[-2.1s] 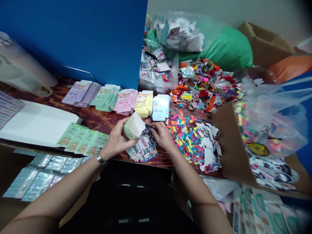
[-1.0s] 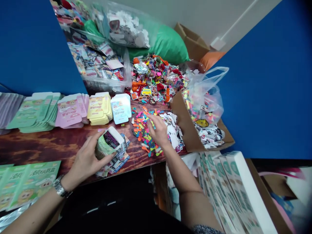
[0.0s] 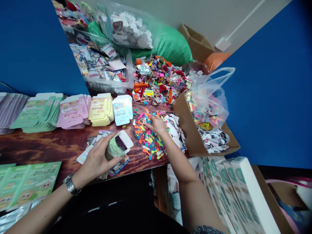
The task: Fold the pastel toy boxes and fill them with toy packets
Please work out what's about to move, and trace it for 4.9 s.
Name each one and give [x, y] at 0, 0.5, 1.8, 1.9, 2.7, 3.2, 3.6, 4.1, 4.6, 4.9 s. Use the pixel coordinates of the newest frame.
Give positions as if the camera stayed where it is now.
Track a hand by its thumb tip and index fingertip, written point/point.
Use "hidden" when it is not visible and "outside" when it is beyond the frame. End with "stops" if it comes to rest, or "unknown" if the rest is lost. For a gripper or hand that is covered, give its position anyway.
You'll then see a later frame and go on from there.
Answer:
green toy box: [118, 145] [125, 135] [122, 136] [121, 136] [103, 142] [98, 152] [97, 149] [85, 155] [21, 178] [23, 188]
printed toy packet: [120, 142] [127, 133] [125, 134] [124, 134] [111, 136] hidden hidden hidden hidden hidden
small die-cut sticker: [149, 124] [137, 125] hidden hidden hidden hidden hidden hidden hidden hidden
left hand: [123, 155]/[116, 133] [124, 144]/[119, 126] [125, 144]/[119, 126] [125, 144]/[118, 127] [116, 148]/[101, 124] [112, 153]/[107, 137] [112, 153]/[97, 129] [103, 158]/[88, 132] [57, 175]/[38, 156] [45, 134]/[18, 118]
right hand: [146, 122]/[149, 118] [142, 126]/[141, 129] [153, 107]/[154, 106] [151, 109]/[152, 106] [120, 141]/[113, 137] [115, 145]/[109, 139] [111, 144]/[106, 142] [103, 153]/[95, 138] [92, 162]/[79, 150] [96, 159]/[83, 148]

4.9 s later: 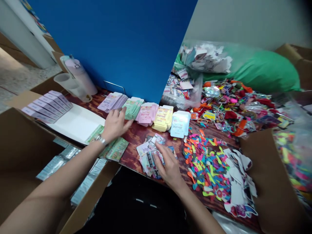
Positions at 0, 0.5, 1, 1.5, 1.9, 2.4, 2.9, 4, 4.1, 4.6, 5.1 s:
green toy box: hidden [135, 108] [144, 115] [158, 135] [159, 136] [158, 142] [160, 143] [153, 138] [154, 140] [163, 147] [171, 152]
printed toy packet: hidden hidden hidden hidden hidden hidden hidden [177, 145] [177, 142] [167, 146] [173, 151]
left hand: [133, 122]/[126, 109] [138, 113]/[131, 105] [145, 124]/[138, 105] [158, 145]/[152, 120] [157, 145]/[158, 125] [157, 149]/[159, 129] [157, 148]/[160, 126] [150, 147]/[149, 128] [152, 148]/[152, 131] [162, 153]/[164, 134] [166, 158]/[171, 140]
right hand: [156, 156]/[154, 143] [157, 157]/[154, 145] [158, 140]/[160, 126] [161, 137]/[159, 137] [166, 145]/[163, 138] [164, 140]/[162, 137] [163, 146]/[161, 135] [190, 150]/[185, 143] [194, 149]/[188, 141] [207, 151]/[204, 144] [229, 145]/[229, 144]

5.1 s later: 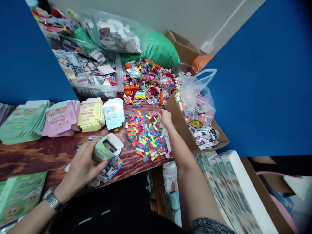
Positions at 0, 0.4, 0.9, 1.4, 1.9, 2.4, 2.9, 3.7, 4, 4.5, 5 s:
green toy box: [107, 149] [108, 149] [108, 149] [112, 148] [114, 141] [109, 148] [107, 147] [109, 150] [109, 151] [107, 154] [108, 146]
printed toy packet: [110, 146] [110, 145] [111, 146] [115, 145] [117, 139] hidden hidden hidden hidden hidden hidden
small pink balloon: hidden hidden hidden [141, 118] [129, 133] [122, 140] [115, 147] [117, 150] [117, 151] [115, 154] [111, 149]
small orange toy charm: hidden hidden hidden hidden hidden hidden hidden [135, 112] [133, 112] [132, 111] [109, 126]
left hand: [105, 157]/[101, 136] [106, 156]/[102, 137] [108, 157]/[103, 137] [112, 157]/[107, 137] [113, 151]/[107, 133] [110, 156]/[103, 138] [108, 155]/[100, 136] [113, 157]/[105, 137] [113, 159]/[104, 140] [111, 163]/[101, 142] [111, 157]/[103, 142]
right hand: [158, 114]/[159, 112] [154, 114]/[156, 111] [154, 114]/[157, 114] [139, 120]/[139, 117] [128, 130]/[129, 131] [114, 147]/[104, 143] [138, 106]/[137, 101] [137, 110]/[139, 107] [134, 110]/[138, 110] [134, 109]/[136, 109] [111, 126]/[115, 122]

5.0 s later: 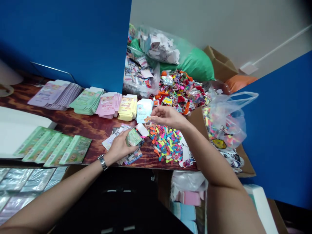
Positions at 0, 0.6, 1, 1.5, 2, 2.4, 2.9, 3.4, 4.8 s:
green toy box: [136, 136] [130, 132] [132, 132] [131, 132] [130, 132] [129, 133] [129, 136] [129, 134] [81, 149]
row of green toy boxes: [44, 146] [44, 146] [44, 146] [44, 146] [44, 146] [44, 146] [44, 146] [44, 146] [52, 147]
small pink balloon: [139, 139] [138, 133] [137, 133] [136, 133] [137, 133] hidden hidden hidden hidden
left hand: [137, 145]/[133, 131] [134, 142]/[126, 121] [134, 142]/[127, 120] [135, 142]/[125, 119] [132, 141]/[127, 120] [133, 142]/[127, 122] [133, 144]/[128, 124] [131, 143]/[125, 121] [46, 147]/[36, 135]
right hand: [150, 120]/[151, 118] [139, 127]/[137, 123] [140, 133]/[140, 127] [142, 131]/[139, 124] [142, 131]/[136, 130] [141, 133]/[136, 132] [138, 134]/[132, 130] [136, 135]/[130, 129] [84, 150]/[90, 134]

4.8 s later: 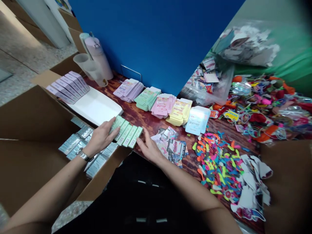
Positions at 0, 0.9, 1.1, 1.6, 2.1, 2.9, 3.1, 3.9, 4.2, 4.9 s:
green toy box: [130, 136] [136, 130] [137, 125] [137, 131] [88, 86] [83, 90] [83, 87] hidden hidden hidden
green toy box: [136, 138] [142, 130] [143, 124] [141, 132] [94, 84] [86, 87] [87, 84] hidden hidden hidden
row of green toy boxes: [120, 129] [123, 126] [124, 123] [126, 127] [73, 92] [72, 97] [70, 94] hidden hidden hidden
pink toy box: hidden hidden hidden hidden hidden hidden hidden [164, 104] [165, 111] [181, 134]
left hand: [118, 128]/[114, 117] [128, 140]/[126, 125] [129, 134]/[124, 121] [133, 127]/[125, 120] [90, 109]/[73, 95] [85, 106]/[66, 94] [83, 105]/[59, 92] [161, 109]/[156, 104] [172, 119]/[165, 112] [173, 142]/[180, 127]
right hand: [137, 139]/[142, 127] [137, 140]/[138, 127] [139, 132]/[139, 121] [138, 125]/[137, 119] [97, 95]/[92, 80] [94, 95]/[87, 82] [95, 97]/[87, 82] [164, 117]/[161, 113] [162, 138]/[159, 134] [186, 139]/[184, 128]

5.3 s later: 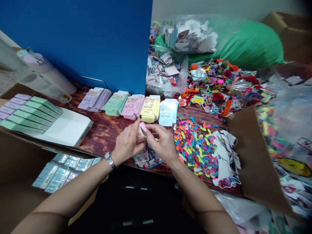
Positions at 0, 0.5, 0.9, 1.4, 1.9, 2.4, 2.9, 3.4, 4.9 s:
pink toy box: [142, 131] [142, 133] [134, 131] [135, 132] [134, 130] [147, 140] [145, 137] [152, 138] [166, 139]
printed toy packet: hidden hidden hidden hidden [155, 144] [165, 146] [169, 134] [155, 137] [169, 139]
left hand: [144, 140]/[139, 118] [145, 140]/[139, 118] [146, 143]/[130, 112] [141, 145]/[136, 123] [140, 140]/[131, 126] [149, 149]/[145, 133] [147, 144]/[143, 130] [153, 145]/[152, 129] [164, 145]/[164, 129]
right hand: [147, 131]/[144, 126] [146, 138]/[145, 123] [151, 126]/[149, 119] [150, 147]/[148, 133] [157, 144]/[155, 135] [165, 155]/[165, 136] [182, 136]/[179, 130] [182, 140]/[177, 133] [189, 137]/[188, 139]

